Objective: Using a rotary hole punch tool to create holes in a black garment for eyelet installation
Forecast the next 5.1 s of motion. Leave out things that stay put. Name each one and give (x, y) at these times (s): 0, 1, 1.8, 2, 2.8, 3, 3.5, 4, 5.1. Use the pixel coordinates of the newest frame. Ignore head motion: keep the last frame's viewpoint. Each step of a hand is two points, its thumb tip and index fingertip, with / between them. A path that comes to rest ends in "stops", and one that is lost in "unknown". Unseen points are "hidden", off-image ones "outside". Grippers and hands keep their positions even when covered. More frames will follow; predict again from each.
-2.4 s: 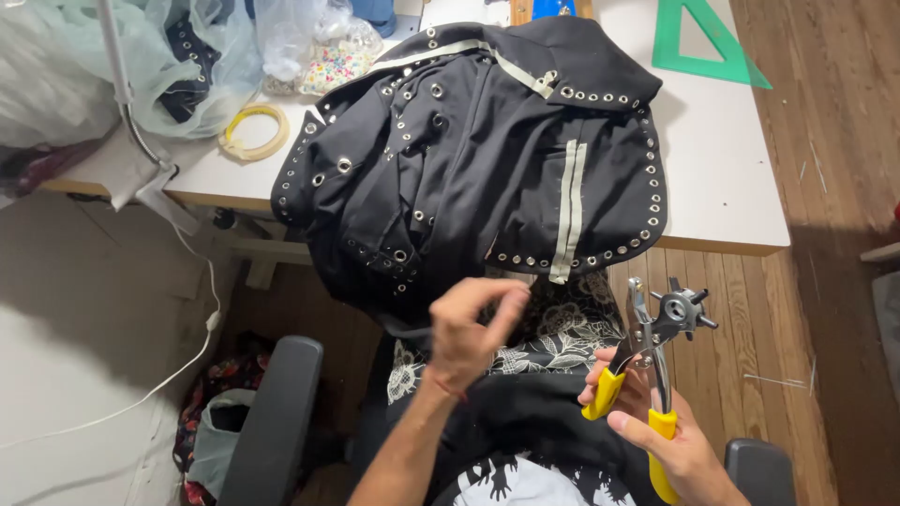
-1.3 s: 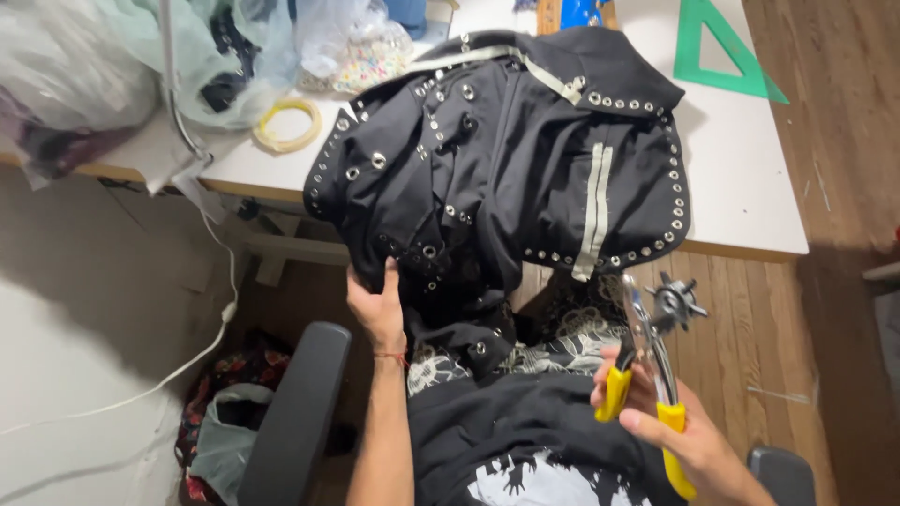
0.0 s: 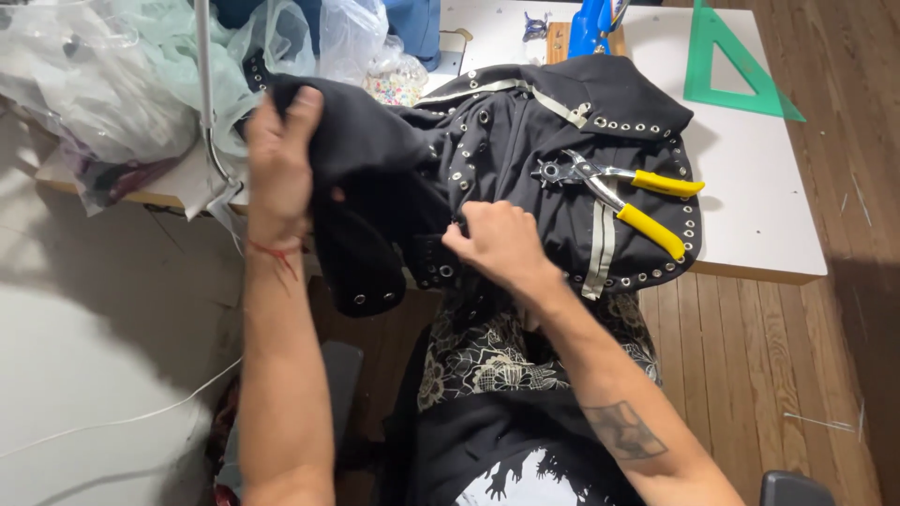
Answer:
black jacket with metal eyelets: (478, 176) (501, 181) (492, 175) (487, 176) (486, 180) (489, 177) (494, 179) (485, 182) (488, 183)
left hand: (309, 90)/(315, 83) (387, 144)/(365, 119) (486, 278)/(456, 232) (454, 251)/(451, 233) (402, 281)/(403, 273) (394, 273)/(407, 261) (385, 270)/(394, 271) (428, 317)/(422, 323) (414, 311)/(411, 317)
right hand: (451, 228)/(477, 236) (506, 167)/(540, 114) (497, 252)/(488, 218) (498, 232)/(508, 233) (491, 264)/(482, 246) (445, 274)/(424, 255) (523, 235)/(506, 233) (532, 234)/(524, 233) (541, 236)/(516, 228)

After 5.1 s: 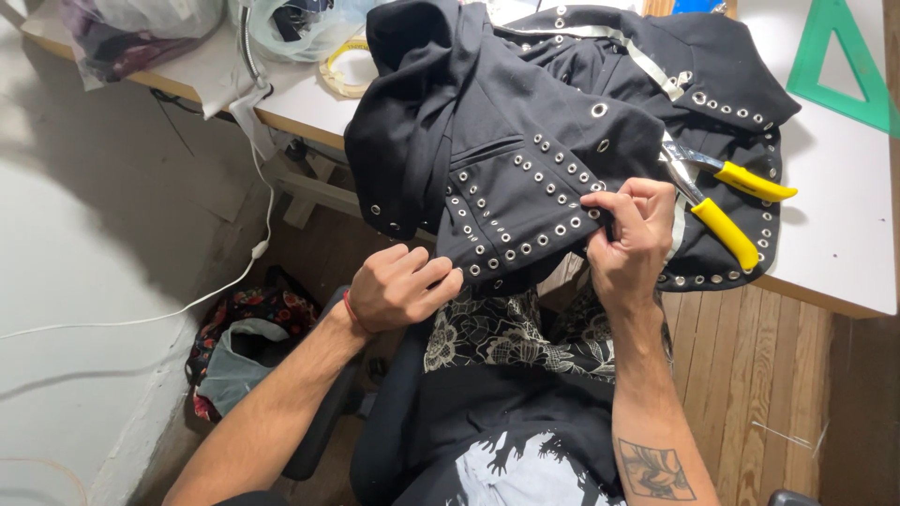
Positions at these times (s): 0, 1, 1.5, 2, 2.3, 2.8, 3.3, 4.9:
black jacket with metal eyelets: (560, 141) (558, 138) (572, 126) (569, 135) (591, 118) (585, 116) (572, 121) (587, 101)
yellow-handled rotary hole punch: (703, 186) (703, 186) (703, 186) (703, 186) (703, 186) (703, 186) (703, 186) (688, 329)
left hand: (458, 272)/(450, 277) (451, 276)/(443, 275) (365, 141)/(359, 140) (464, 89)/(453, 66) (547, 238)/(531, 239) (624, 272)/(628, 280) (614, 285)/(612, 294) (709, 361)/(650, 339)
right hand: (606, 213)/(584, 199) (608, 225)/(578, 204) (485, 175)/(492, 134) (510, 321)/(493, 292) (582, 340)/(572, 330) (681, 310)/(678, 303) (744, 296)/(734, 318) unknown

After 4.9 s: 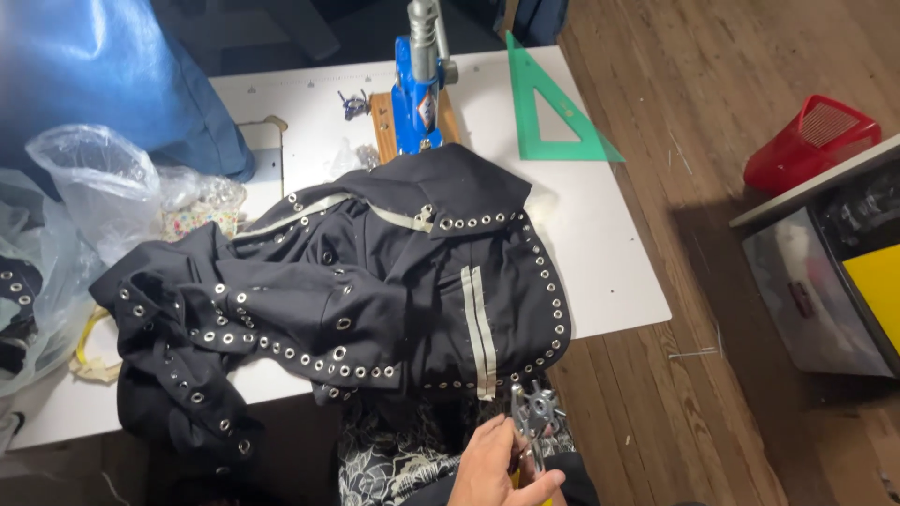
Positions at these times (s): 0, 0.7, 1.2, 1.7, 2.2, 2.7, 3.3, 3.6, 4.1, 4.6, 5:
yellow-handled rotary hole punch: (534, 443) (526, 456) (513, 474) (511, 469) (505, 450) (506, 441) (507, 441) (506, 442) (506, 440) (506, 428) (515, 430)
left hand: (560, 468)/(515, 455) (548, 480)/(510, 452) (478, 398)/(463, 412) (483, 404)/(472, 410) (480, 392)/(480, 401) (480, 380)/(471, 375) (484, 381)/(473, 381) (485, 383)/(483, 391) (487, 385)/(472, 374) (531, 438)/(503, 432) (536, 434)/(505, 440)

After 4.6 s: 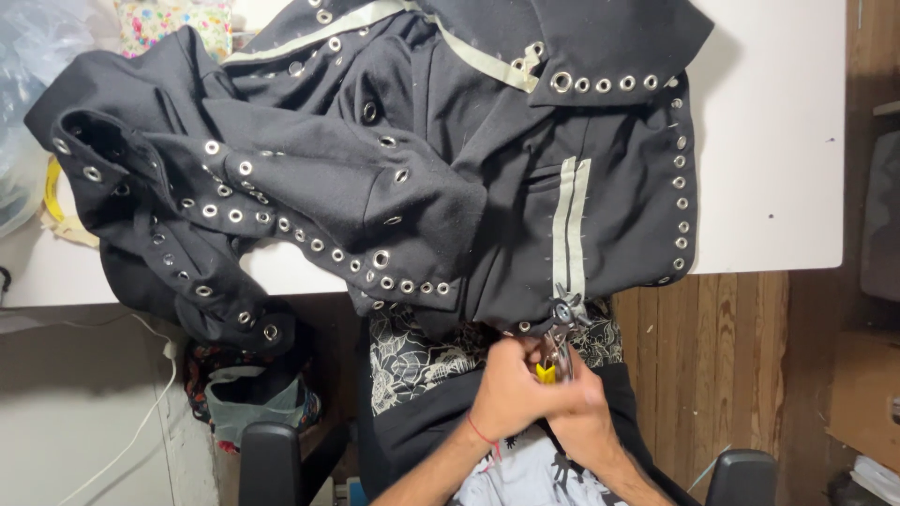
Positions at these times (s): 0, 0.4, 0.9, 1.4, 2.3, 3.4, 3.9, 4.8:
yellow-handled rotary hole punch: (558, 354) (565, 353) (573, 353) (574, 353) (568, 361) (564, 358) (564, 356) (575, 362)
left hand: (590, 378)/(557, 362) (593, 366)/(553, 363) (598, 366)/(597, 351) (591, 358)/(562, 370) (551, 306)/(537, 286) (544, 301)/(521, 281) (538, 299)/(513, 272) (548, 298)/(525, 262)
right hand: (535, 388)/(534, 363) (537, 392)/(540, 381) (529, 396)/(533, 382) (520, 382)/(520, 366) (534, 399)/(538, 375) (526, 392)/(534, 364) (526, 390)/(533, 356) (531, 392)/(542, 348)

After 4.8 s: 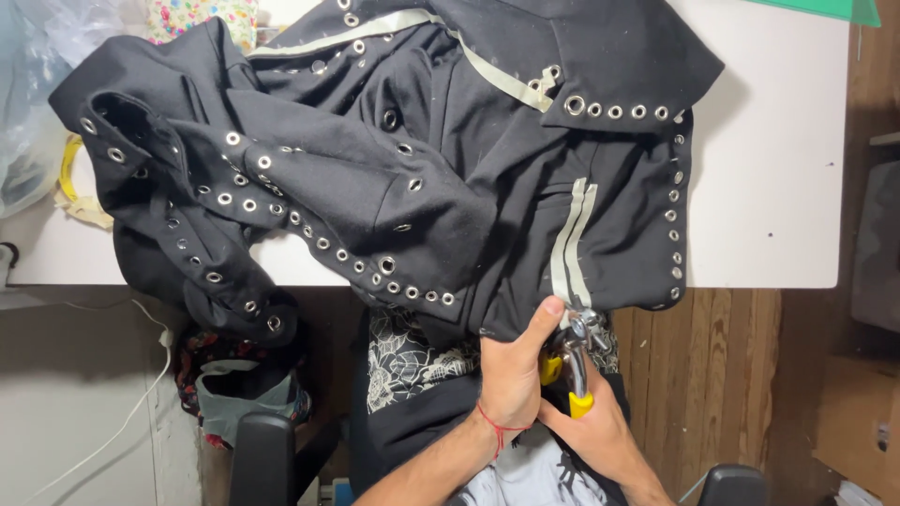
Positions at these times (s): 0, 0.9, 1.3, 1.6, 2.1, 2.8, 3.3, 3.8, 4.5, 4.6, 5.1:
black jacket with metal eyelets: (405, 169) (409, 167) (409, 168) (410, 168) (412, 171) (418, 166) (418, 166) (418, 166) (431, 165) stops
yellow-handled rotary hole punch: (574, 368) (592, 379) (589, 377) (588, 370) (588, 367) (592, 354) (572, 344) (578, 341) (623, 464) (656, 491) (765, 182)
left hand: (555, 300)/(533, 264) (575, 319)/(575, 328) (576, 321)/(578, 333) (571, 320)/(574, 322) (568, 317)/(573, 314) (625, 414)/(591, 357) (602, 368)/(588, 331) (613, 371)/(601, 328) (529, 310)/(525, 274) (527, 312)/(531, 285) (536, 318)/(542, 300)
right hand: (529, 395)/(542, 353) (554, 437)/(550, 409) (551, 432)/(547, 396) (548, 420)/(552, 394) (548, 415)/(559, 400) (554, 379)/(562, 374) (550, 362)/(546, 352) (560, 375)/(551, 357) (629, 501)/(602, 427) outside/(621, 443) (721, 244)/(793, 164)

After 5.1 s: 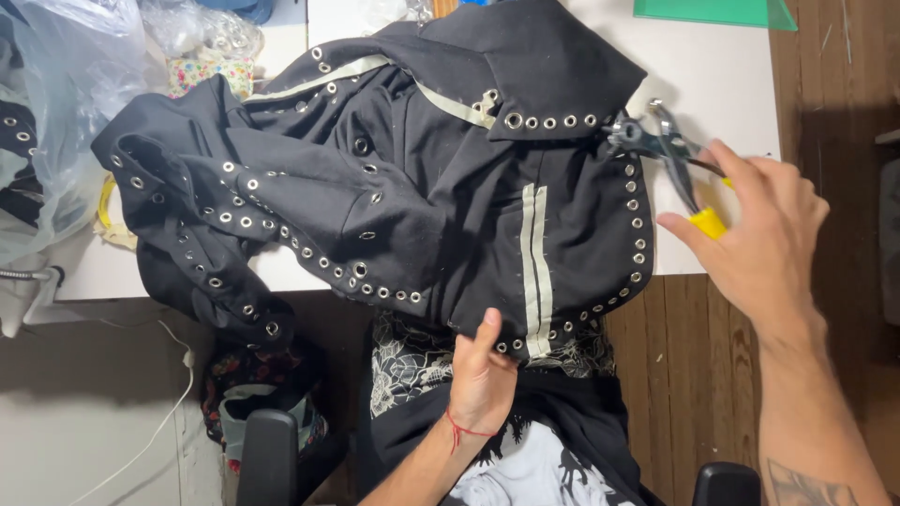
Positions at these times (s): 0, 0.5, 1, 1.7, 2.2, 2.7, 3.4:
left hand: (496, 310)/(504, 295) (509, 307)/(503, 273) (510, 309)/(505, 276) (512, 309)/(506, 278) (512, 307)/(502, 275) (516, 321)/(500, 281) (517, 317)/(509, 284)
right hand: (662, 232)/(711, 153) (526, 287)/(528, 281) (533, 283)/(539, 294) (537, 281)/(538, 295) (567, 272)/(566, 280) (823, 202)/(806, 209) (538, 301)/(539, 312)

